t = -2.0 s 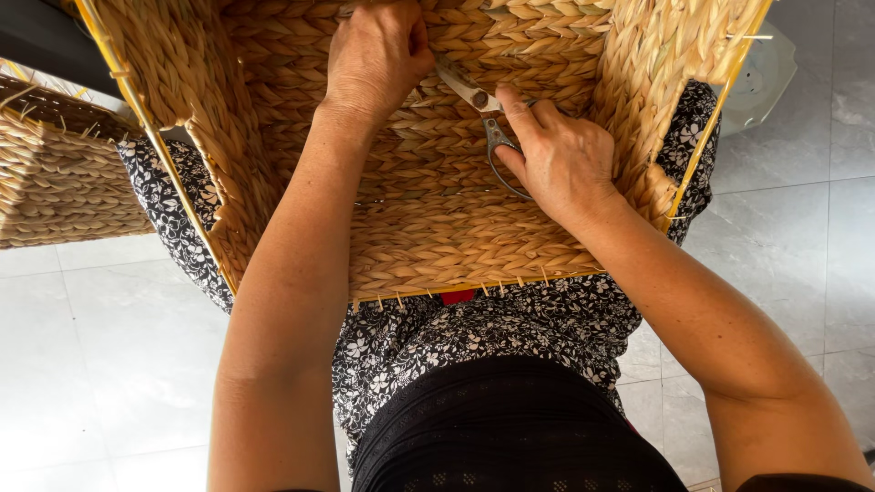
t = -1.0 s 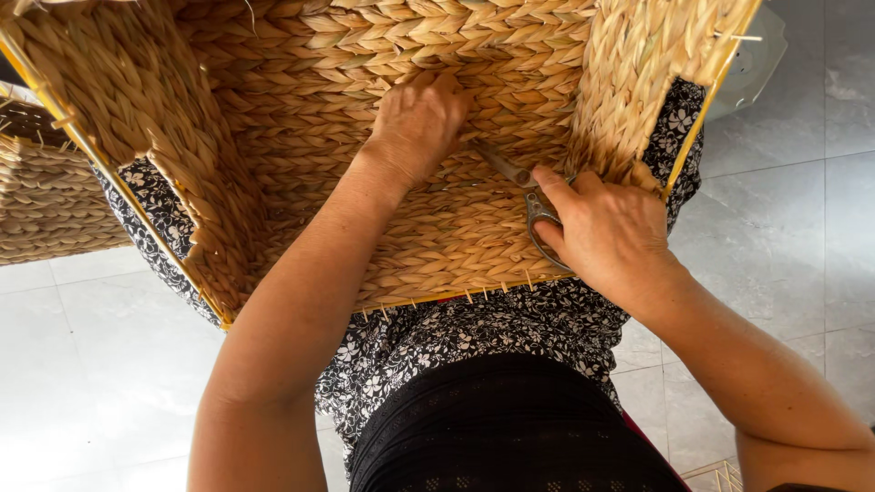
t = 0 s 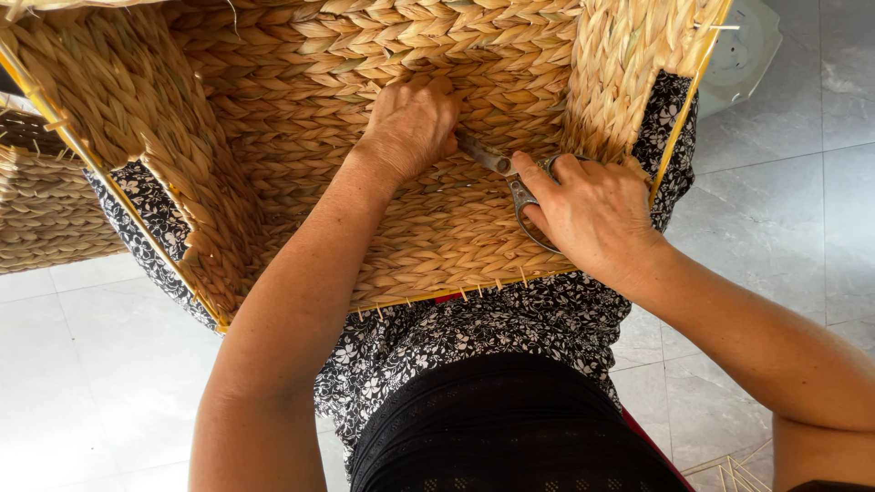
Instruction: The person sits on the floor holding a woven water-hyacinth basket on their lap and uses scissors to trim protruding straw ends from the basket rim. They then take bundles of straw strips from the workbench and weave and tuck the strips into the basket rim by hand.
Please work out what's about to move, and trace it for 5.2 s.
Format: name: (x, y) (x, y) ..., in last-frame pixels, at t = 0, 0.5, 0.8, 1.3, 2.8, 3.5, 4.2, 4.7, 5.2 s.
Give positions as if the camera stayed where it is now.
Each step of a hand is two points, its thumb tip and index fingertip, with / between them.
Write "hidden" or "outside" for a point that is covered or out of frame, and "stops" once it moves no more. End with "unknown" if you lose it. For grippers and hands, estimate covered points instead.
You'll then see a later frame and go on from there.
metal scissors: (509, 172) (572, 166) (600, 197) (559, 186) (548, 173) (546, 167) (548, 176) (714, 174) (634, 187)
left hand: (452, 149)/(432, 125) (449, 86)/(448, 82) (485, 94)/(487, 90) (506, 105)/(516, 96) (499, 98)/(493, 95) (501, 99)/(495, 100) (484, 120)/(495, 110) (486, 120)/(487, 118) (481, 118)/(483, 113)
right hand: (532, 214)/(522, 158) (592, 221)/(584, 162) (607, 236)/(610, 171) (560, 227)/(572, 179) (549, 212)/(561, 169) (546, 199)/(560, 162) (549, 212)/(562, 174) (721, 234)/(743, 172) (653, 249)/(663, 183)

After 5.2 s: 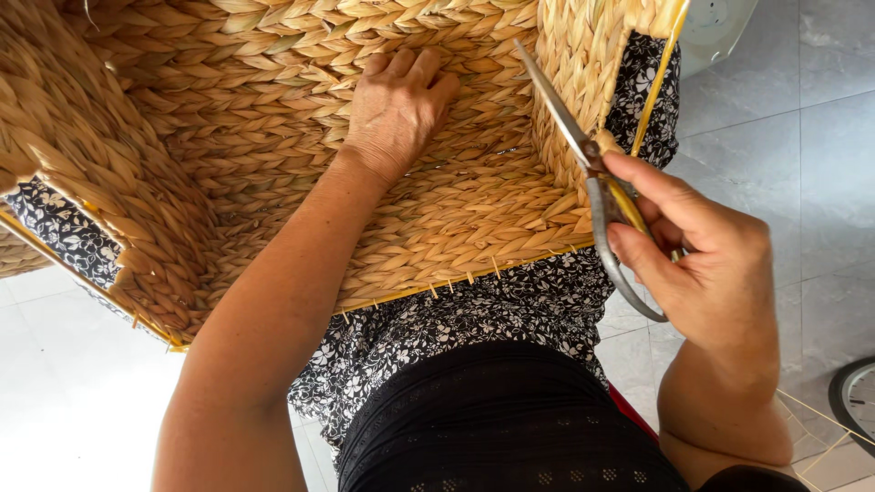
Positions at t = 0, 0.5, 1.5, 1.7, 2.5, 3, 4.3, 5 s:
metal scissors: (593, 161) (608, 154) (576, 150) (536, 137) (541, 127) (558, 119) (568, 112) (559, 114)
left hand: (438, 92)/(439, 87) (432, 93)/(441, 75) (499, 128)/(498, 124) (498, 124)/(497, 116) (486, 93)/(491, 86) (508, 128)/(509, 110) (483, 124)/(494, 101) (485, 105)/(490, 97)
right hand: (616, 226)/(622, 156) (624, 221)/(636, 153) (625, 191)/(613, 130) (591, 157)/(589, 143) (617, 143)/(606, 125) (634, 134)/(629, 114) (649, 129)/(637, 85) (628, 139)/(621, 109)

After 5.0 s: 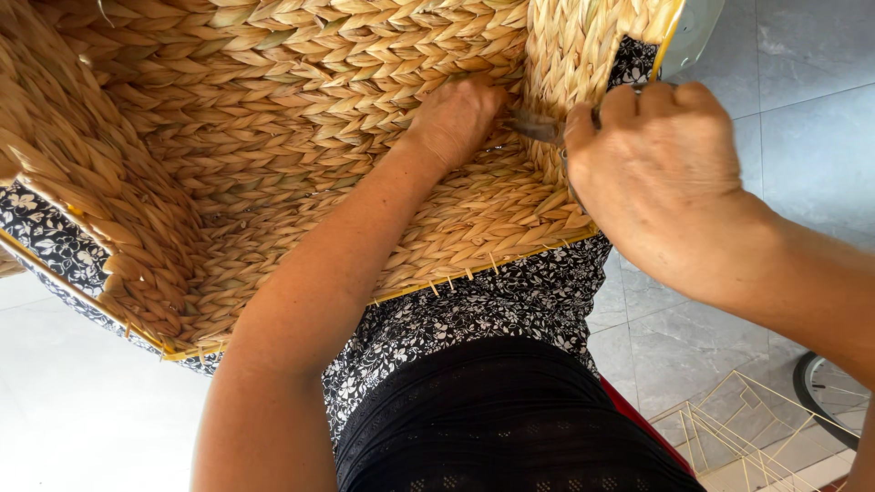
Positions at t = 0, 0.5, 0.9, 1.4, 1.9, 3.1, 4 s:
woven basket with yellow rim: (335, 116) (332, 114) (329, 113) (333, 112) (330, 116) (341, 121) (345, 131)
metal scissors: (554, 133) (523, 142) (513, 144) (519, 152) (518, 162) (635, 184) (620, 267)
left hand: (476, 116)/(481, 108) (480, 124)/(472, 115) (478, 124)/(479, 118) (482, 122)/(483, 116) (483, 101)/(481, 99) (553, 211)/(536, 197) (529, 221)/(518, 213)
right hand: (614, 156)/(608, 129) (586, 156)/(591, 152) (560, 163)/(560, 155) (566, 175)/(562, 155) (565, 181)/(561, 156) (621, 227)/(635, 171) (645, 328)/(640, 252)

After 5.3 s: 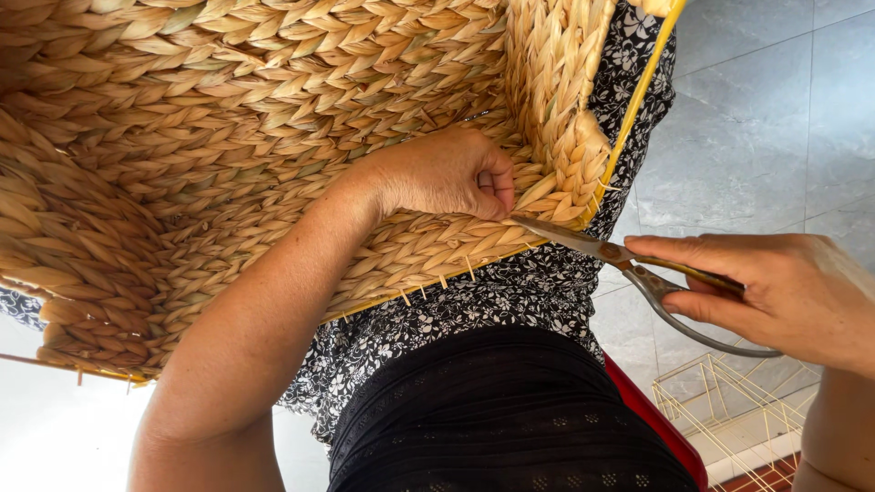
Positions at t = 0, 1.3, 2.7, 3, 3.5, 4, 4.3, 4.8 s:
woven basket with yellow rim: (294, 123) (298, 119) (301, 113) (298, 112) (296, 110) (294, 105) (292, 107) (299, 96)
metal scissors: (622, 260) (636, 261) (632, 251) (617, 252) (628, 257) (616, 249) (651, 242) (612, 172)
left hand: (504, 217)/(505, 210) (506, 218)/(501, 210) (514, 216)/(506, 207) (512, 219)/(505, 210) (500, 201)/(498, 195) (516, 203)/(497, 202) (515, 215)/(489, 202) (422, 177)/(397, 173)
right hand: (663, 310)/(639, 247) (692, 318)/(653, 255) (679, 305)/(643, 247) (661, 306)/(631, 241) (672, 311)/(641, 243) (665, 302)/(636, 237) (699, 300)/(677, 225) (572, 195)/(599, 151)

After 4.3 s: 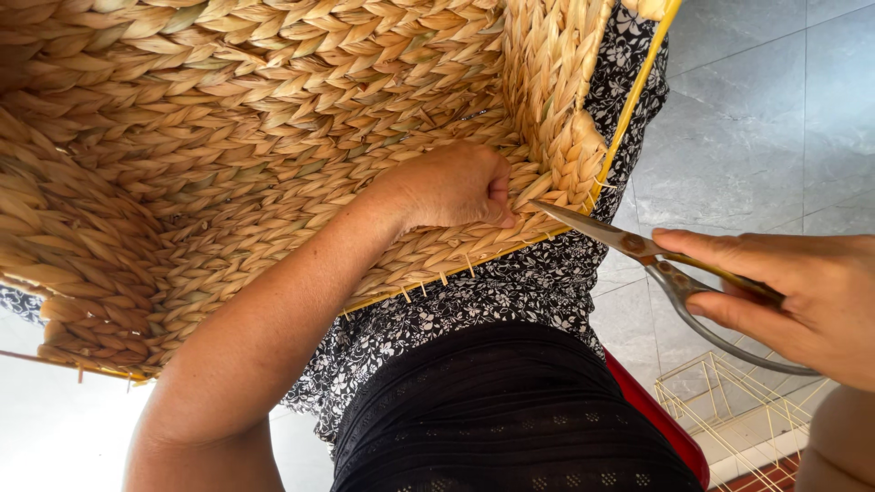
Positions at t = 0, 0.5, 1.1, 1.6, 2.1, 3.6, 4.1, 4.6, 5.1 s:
woven basket with yellow rim: (294, 123) (301, 111) (298, 114) (270, 197) (270, 220) (307, 181) (313, 175) (341, 166) (314, 183)
metal scissors: (643, 251) (605, 185) (603, 189) (633, 288) (443, 260) (448, 263) (430, 257) (434, 258) (440, 268)
left hand: (513, 226)/(487, 213) (427, 192)/(402, 188) outside (21, 386)/outside (29, 411)/outside (327, 240)/(318, 228) (327, 234)/(323, 222) (328, 244)/(319, 239) (365, 410)/(373, 399)
right hand: (689, 306)/(667, 235) (567, 207)/(592, 164) (565, 212)/(581, 202) (582, 290)/(623, 237) (453, 294)/(442, 236) (463, 316)/(456, 241) (452, 314)/(442, 232) (462, 305)/(441, 238) (457, 306)/(441, 241)

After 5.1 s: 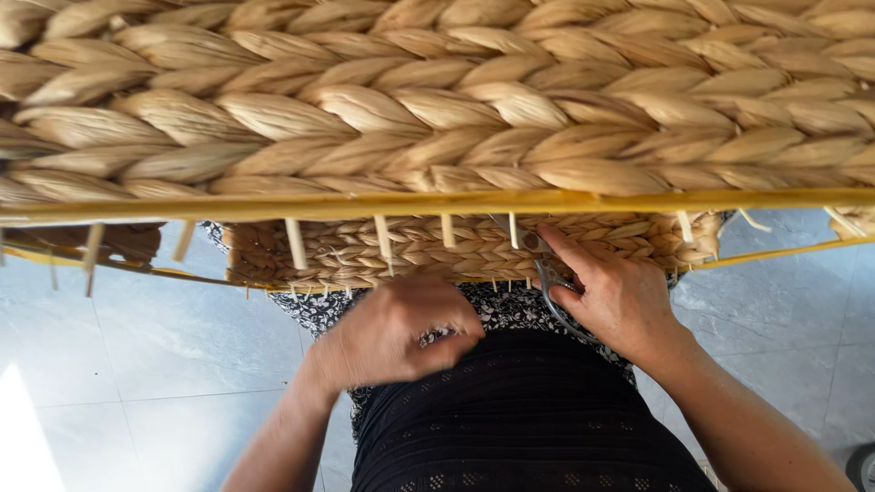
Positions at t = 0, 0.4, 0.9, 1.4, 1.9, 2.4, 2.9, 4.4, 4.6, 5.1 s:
woven basket with yellow rim: (458, 150) (440, 149) (445, 143) (446, 126) (447, 133) (458, 115) (462, 94) (428, 56) (428, 63) (434, 95)
metal scissors: (536, 249) (535, 240) (538, 237) (439, 194) (412, 183) (405, 184) (423, 186) (650, 84) (663, 60) (618, 71)
left hand: (458, 332)/(471, 322) (382, 273)/(390, 231) (412, 262)/(378, 204) (438, 263)/(394, 190) (428, 257)/(372, 190) (356, 206)/(322, 153) (361, 184)/(341, 145) (255, 84)/(232, 51) (245, 70)/(217, 61) (291, 104)/(270, 80)
right hand: (540, 286)/(545, 225) (539, 279)/(540, 221) (541, 276)/(542, 220) (470, 233)/(443, 178) (432, 211)/(417, 170) (424, 213)/(409, 173) (434, 211)/(416, 176) (635, 102)/(644, 78) (646, 80)/(652, 58) (600, 45)/(612, 24)

